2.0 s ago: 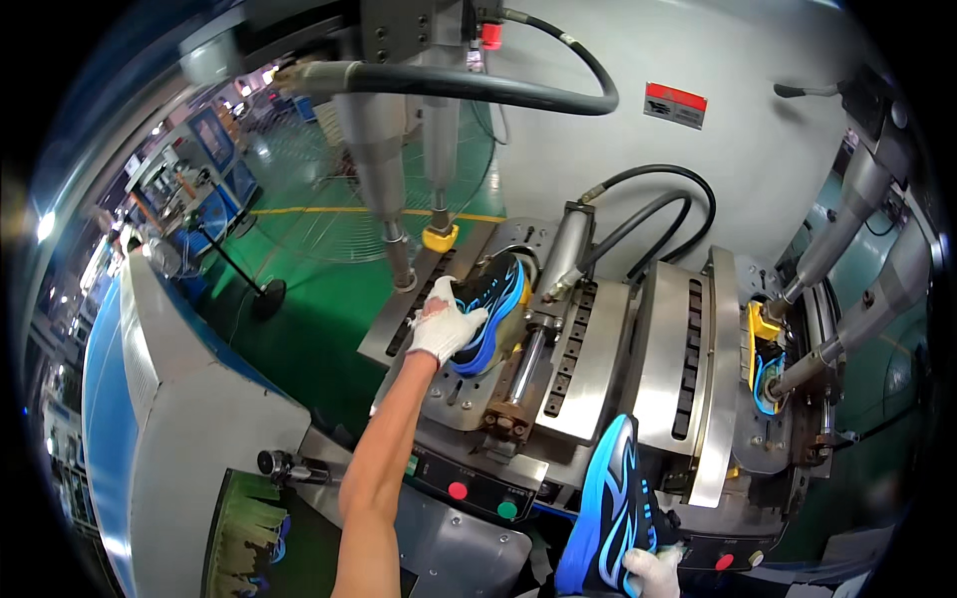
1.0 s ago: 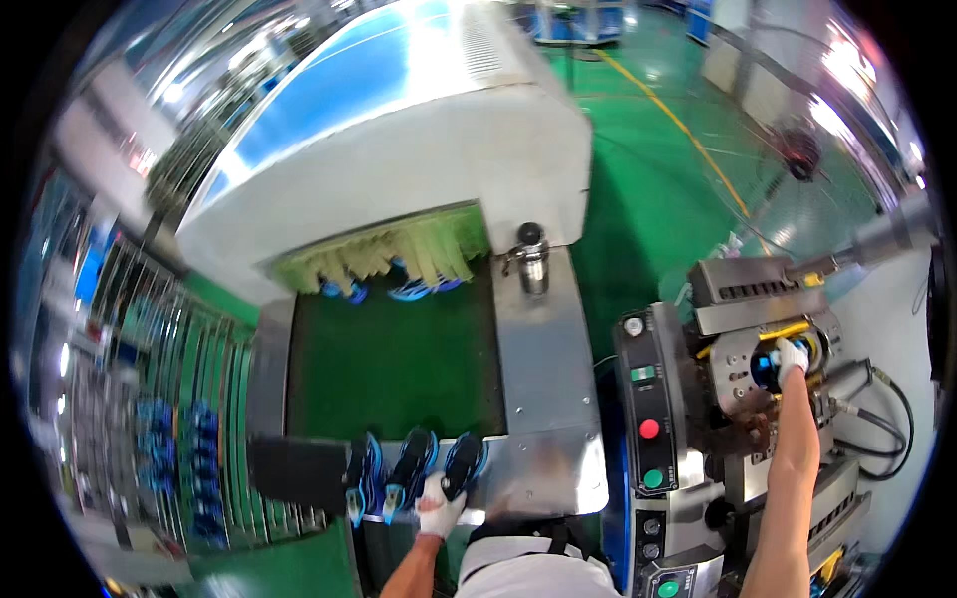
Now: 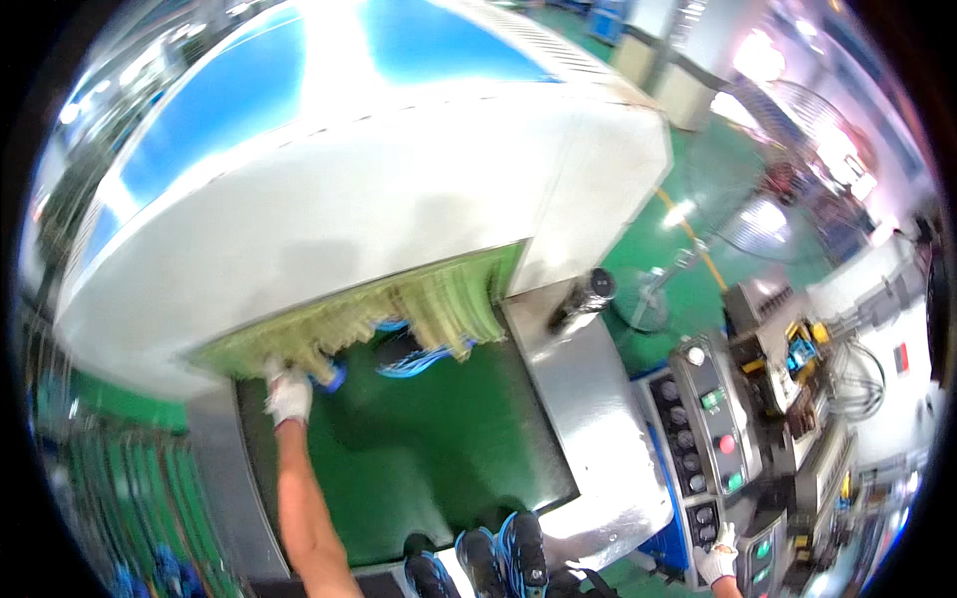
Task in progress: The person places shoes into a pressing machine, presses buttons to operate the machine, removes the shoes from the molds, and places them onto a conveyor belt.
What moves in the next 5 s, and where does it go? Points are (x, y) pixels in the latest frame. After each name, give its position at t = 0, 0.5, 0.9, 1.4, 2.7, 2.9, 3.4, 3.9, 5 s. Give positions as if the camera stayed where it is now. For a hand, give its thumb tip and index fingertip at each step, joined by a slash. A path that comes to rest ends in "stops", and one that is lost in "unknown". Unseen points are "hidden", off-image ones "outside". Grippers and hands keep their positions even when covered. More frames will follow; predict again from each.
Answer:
black and blue sneaker: (317, 372) (427, 434) (563, 489) (628, 534) (620, 543) (620, 549) (717, 587) outside (782, 506)
black and blue sneaker: (815, 490) (815, 490) (815, 490) (815, 490) (815, 490) (815, 490) (815, 490) (801, 502) (618, 590)
left hand: (288, 376)/(271, 363) (305, 430)/(295, 421) (586, 550)/(590, 534) (622, 543)/(617, 524) (616, 562)/(598, 548) (612, 565)/(595, 550) (711, 588)/(713, 568) (788, 515)/(786, 490) outside
right hand: (688, 552)/(720, 524) (601, 574)/(619, 559) (575, 564)/(584, 544) (648, 581)/(650, 565) (630, 565)/(628, 556) (629, 572)/(624, 564) outside outside (775, 491)/(772, 493)

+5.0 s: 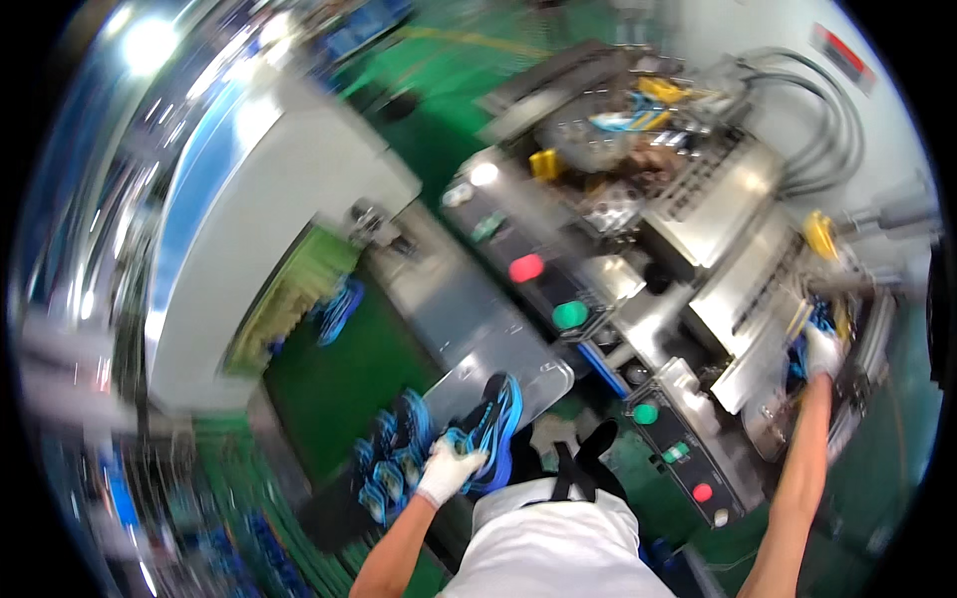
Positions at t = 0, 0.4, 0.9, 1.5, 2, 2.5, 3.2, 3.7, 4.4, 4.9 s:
black and blue sneaker: (628, 117) (628, 117) (628, 117) (628, 117) (628, 117) (628, 117) (628, 117) (628, 117) (592, 117) (463, 397)
black and blue sneaker: (812, 344) (828, 346) (852, 349) stops
black and blue sneaker: (489, 434) (429, 425) (424, 417) stops
black and blue sneaker: (338, 309) (338, 309) (338, 309) (356, 333) (489, 374) (502, 374) (499, 387) (645, 375) (691, 271) (666, 165)
left hand: (480, 456)/(452, 442) (460, 449)/(431, 442) (354, 344)/(332, 339) (363, 332)/(357, 324) (501, 398)/(504, 388) (511, 400)/(514, 383) (446, 353)/(441, 331) (592, 184)/(591, 148) (573, 141)/(548, 104) (458, 425)/(437, 410)
right hand: (801, 321)/(802, 324) (763, 348)/(796, 329) (662, 435)/(696, 394) (529, 470)/(570, 445) (497, 405)/(506, 382) (501, 401)/(516, 383) (502, 409)/(535, 401) (632, 422)/(648, 369) (675, 330)/(678, 312) (653, 154)/(654, 159)

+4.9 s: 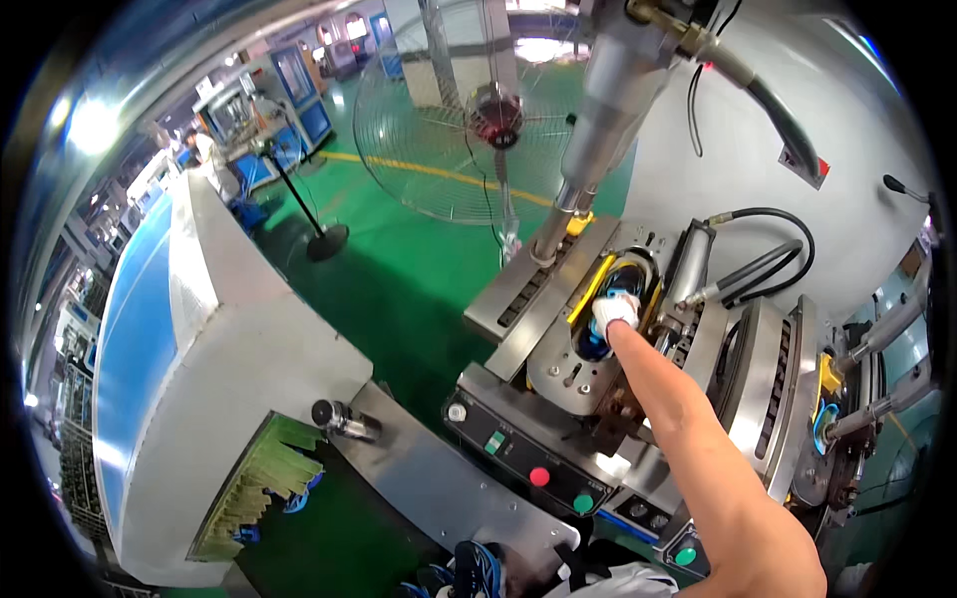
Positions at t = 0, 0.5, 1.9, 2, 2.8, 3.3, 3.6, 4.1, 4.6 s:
black and blue sneaker: (477, 573) (468, 583) outside outside outside hidden hidden hidden hidden
black and blue sneaker: (439, 593) (439, 593) (504, 560) (513, 561) outside hidden hidden hidden hidden
black and blue sneaker: (613, 306) (601, 296) hidden hidden hidden (389, 138) stops
black and blue sneaker: (301, 492) (301, 492) (301, 492) (301, 492) (301, 492) (301, 492) (301, 492) (226, 369) (275, 376)
left hand: (477, 594)/(452, 586) outside (470, 580)/(498, 546) (474, 582)/(507, 550) outside (251, 396)/(247, 396) (264, 454)/(258, 452) (227, 363)/(221, 366) (279, 381)/(277, 371)
right hand: (601, 300)/(601, 303) (589, 289)/(603, 269) outside outside unknown

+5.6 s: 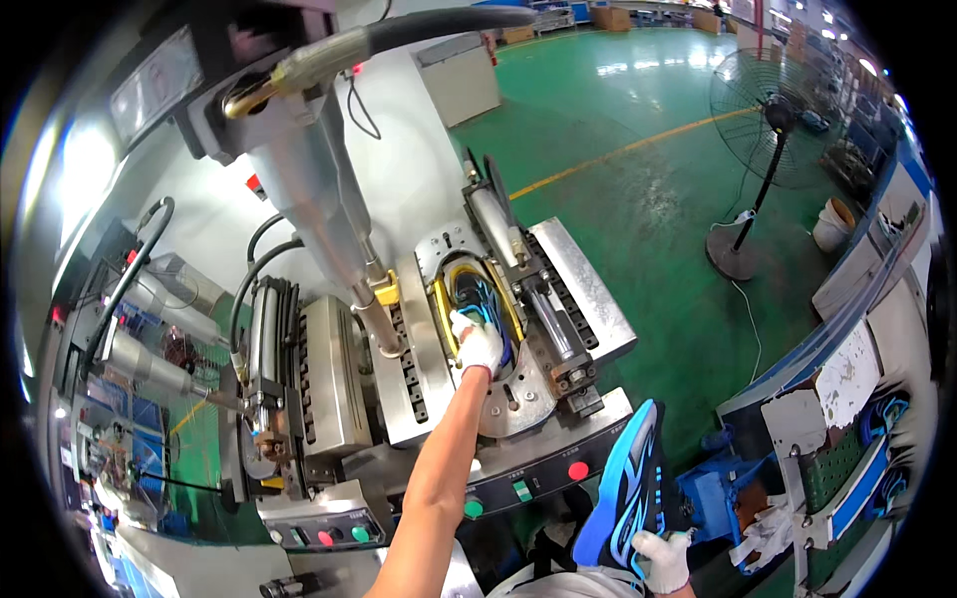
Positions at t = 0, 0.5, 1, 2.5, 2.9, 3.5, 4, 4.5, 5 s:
black and blue sneaker: hidden hidden hidden outside (723, 567) (843, 470) hidden hidden hidden
black and blue sneaker: (480, 311) (440, 507) outside (514, 594) (768, 590) (879, 514) hidden hidden hidden
black and blue sneaker: (631, 496) (481, 334) (495, 310) (429, 317) stops
left hand: (491, 326)/(463, 315) (425, 550)/(409, 530) outside outside outside/(674, 569) (802, 518)/(812, 473) outside outside outside
right hand: (638, 534)/(646, 520) (491, 339)/(506, 332) (482, 318)/(503, 306) outside/(555, 596) outside (868, 525)/(884, 518) (563, 576)/(559, 550) (574, 582)/(583, 562) outside

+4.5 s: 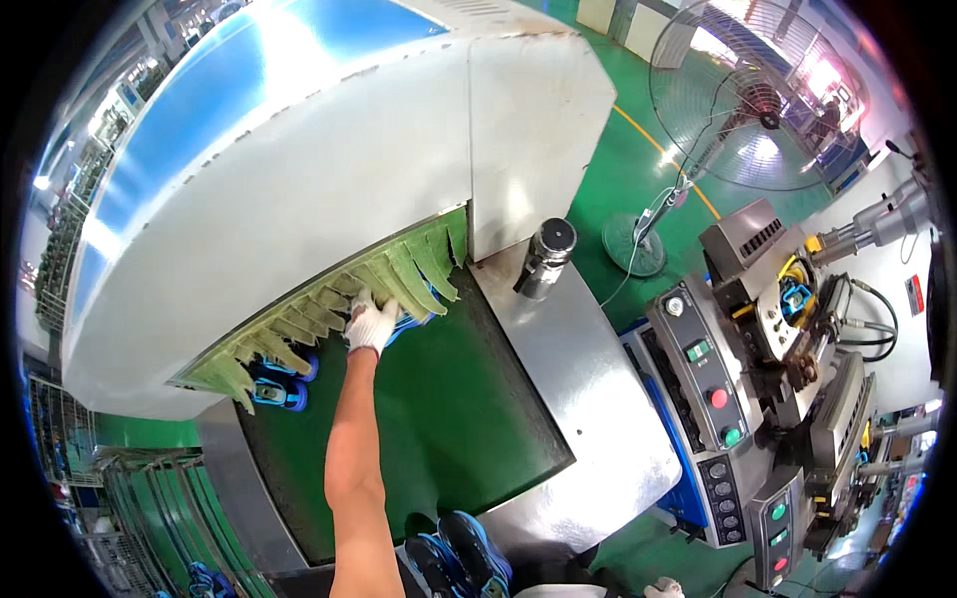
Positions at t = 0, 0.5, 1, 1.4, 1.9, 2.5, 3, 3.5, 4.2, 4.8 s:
black and blue sneaker: (796, 299) (796, 299) (796, 299) (787, 289) (783, 278) (607, 444) (501, 530) (527, 517) stops
black and blue sneaker: (392, 321) (421, 364) (704, 529) (827, 503) (823, 478) (802, 295) (759, 297) (816, 301) stops
black and blue sneaker: (277, 393) (277, 393) (277, 393) (277, 393) (277, 393) (277, 393) (277, 393) (277, 393) (281, 400) (510, 492)
left hand: (392, 301)/(367, 290) (414, 366)/(404, 356) (697, 499)/(712, 482) (796, 314)/(795, 280) (800, 276)/(794, 242) (587, 466)/(566, 449) (543, 500)/(514, 499) (557, 508)/(524, 501) (283, 394)/(261, 379) (512, 493)/(512, 481)
right hand: (645, 588)/(656, 583) (604, 520)/(618, 500) (639, 529)/(648, 501) (793, 531)/(784, 501) (792, 516)/(776, 505) (774, 277)/(774, 276) (798, 265)/(794, 268) (726, 421)/(749, 391) (691, 534)/(710, 515) (557, 530)/(578, 492)

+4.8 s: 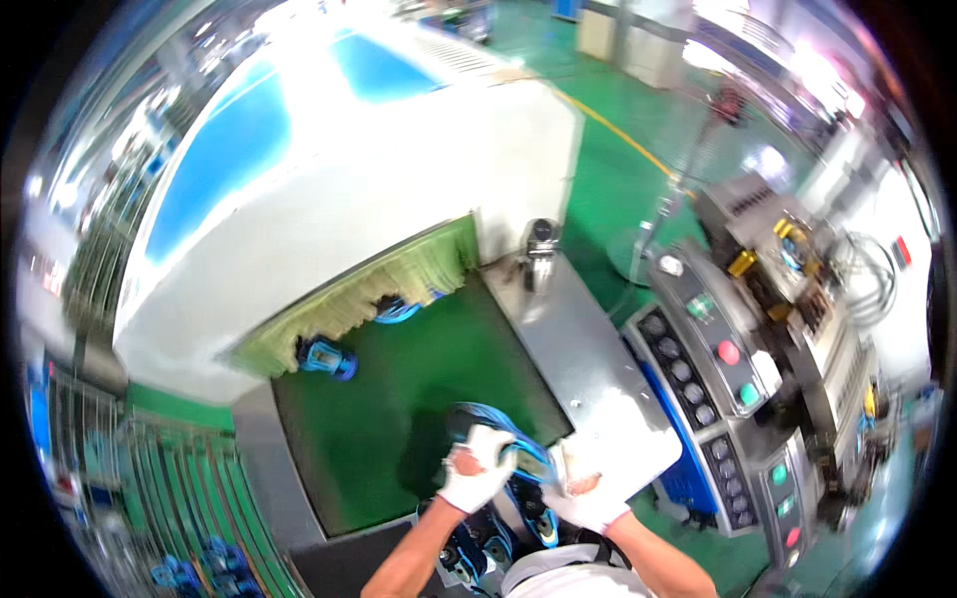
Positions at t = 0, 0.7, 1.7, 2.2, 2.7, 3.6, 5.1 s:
black and blue sneaker: (869, 403) (869, 403) (809, 440) (584, 459) (558, 475) stops
black and blue sneaker: (501, 441) (827, 528) (858, 431) (851, 424) stops
black and blue sneaker: (404, 308) (404, 308) (404, 308) (404, 308) (404, 308) hidden (734, 466)
left hand: (508, 455)/(507, 443) (823, 435)/(834, 409) (783, 443)/(782, 424) (584, 480)/(551, 465) (543, 469)/(509, 450) (415, 339)/(413, 326) (561, 485)/(543, 451)
right hand: (555, 492)/(572, 456) (784, 543)/(780, 538) (849, 439)/(838, 441) (850, 405)/(852, 405) (716, 487)/(749, 450) (661, 553)/(686, 547) (771, 506)/(766, 474)

